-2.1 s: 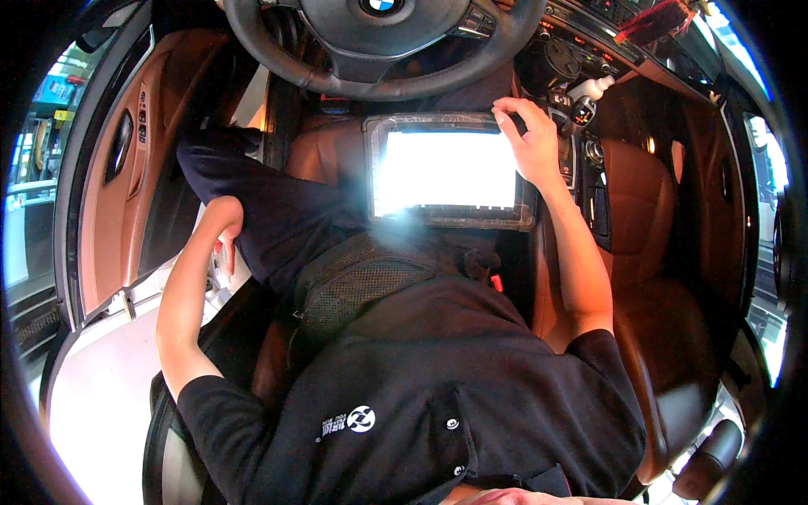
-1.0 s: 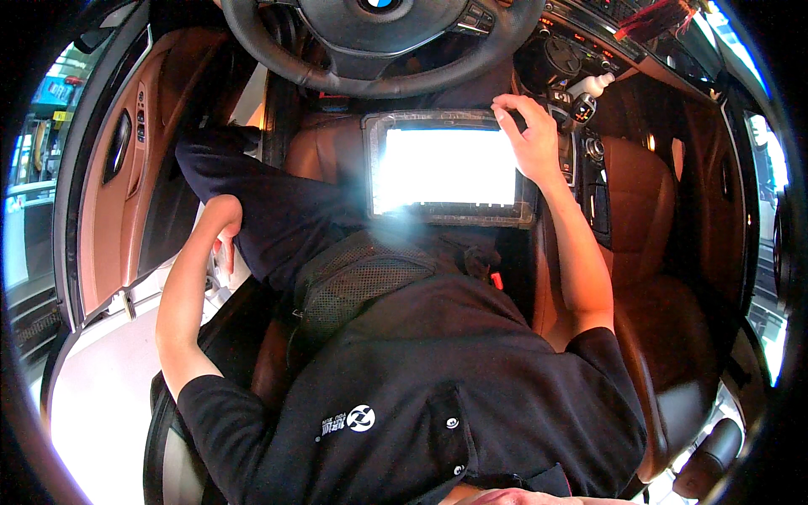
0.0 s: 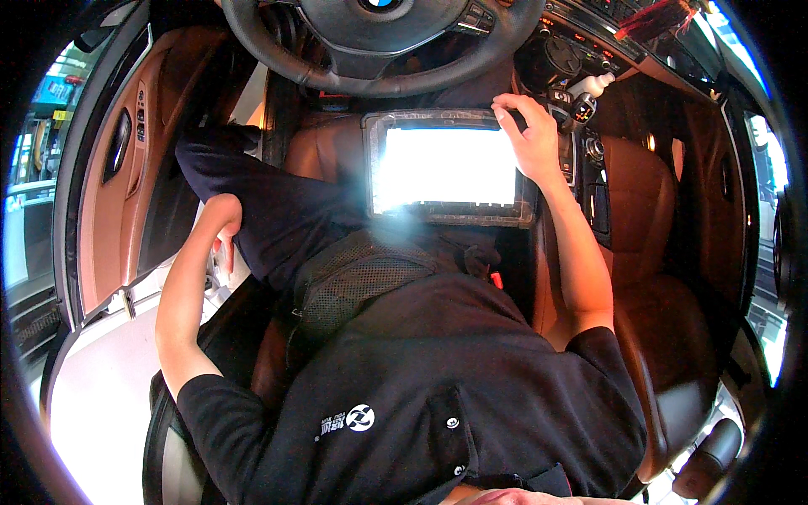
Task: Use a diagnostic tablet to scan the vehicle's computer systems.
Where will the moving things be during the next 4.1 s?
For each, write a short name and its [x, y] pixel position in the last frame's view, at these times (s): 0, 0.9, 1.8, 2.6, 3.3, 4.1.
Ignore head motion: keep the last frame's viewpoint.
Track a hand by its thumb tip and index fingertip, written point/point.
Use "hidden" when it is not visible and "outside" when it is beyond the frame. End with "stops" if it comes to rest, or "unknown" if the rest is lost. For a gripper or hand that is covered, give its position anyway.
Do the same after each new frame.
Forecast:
left hand: [218, 242]/[228, 265] [201, 241]/[194, 271] [211, 234]/[214, 263] [219, 246]/[232, 265] [216, 240]/[224, 255] [217, 223]/[210, 251]
right hand: [501, 109]/[500, 99] [496, 106]/[495, 95] [498, 109]/[499, 99] [500, 109]/[500, 99] [489, 122]/[487, 111] [445, 144]/[414, 133]

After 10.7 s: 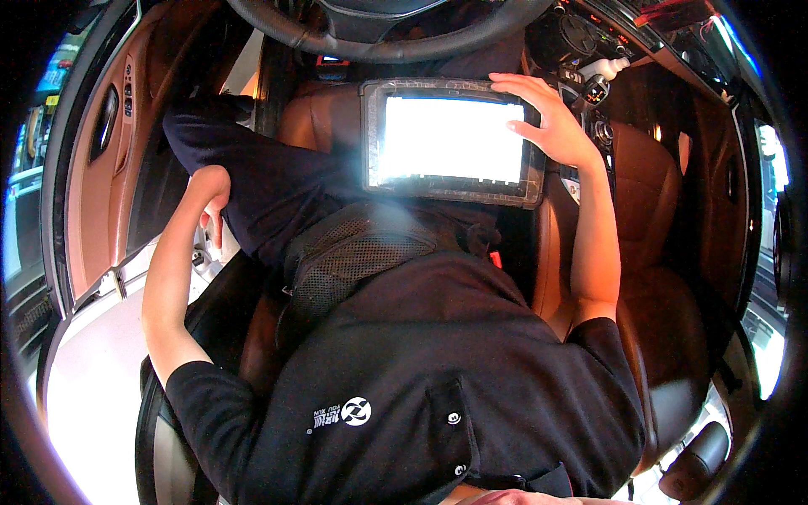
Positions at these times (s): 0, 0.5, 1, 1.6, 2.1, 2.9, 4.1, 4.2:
left hand: [205, 220]/[217, 239] [210, 225]/[215, 236] [213, 234]/[214, 242] [217, 230]/[218, 238] [204, 218]/[221, 236] stops

